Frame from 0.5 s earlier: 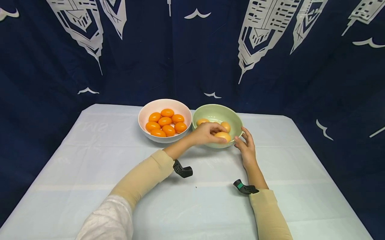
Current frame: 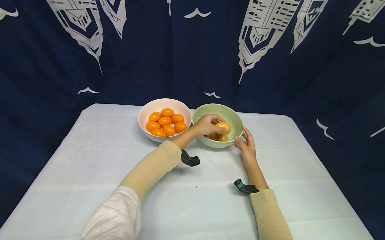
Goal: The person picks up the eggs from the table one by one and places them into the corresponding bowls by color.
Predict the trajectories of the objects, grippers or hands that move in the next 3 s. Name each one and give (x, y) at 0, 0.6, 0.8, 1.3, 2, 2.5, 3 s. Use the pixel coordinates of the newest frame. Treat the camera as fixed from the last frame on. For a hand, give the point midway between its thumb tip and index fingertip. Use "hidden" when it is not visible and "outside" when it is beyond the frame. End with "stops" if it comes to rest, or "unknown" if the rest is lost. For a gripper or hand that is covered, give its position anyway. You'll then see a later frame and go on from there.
left hand: (230, 126) (228, 126) (228, 127) (226, 130) (224, 135) (226, 129) (219, 128)

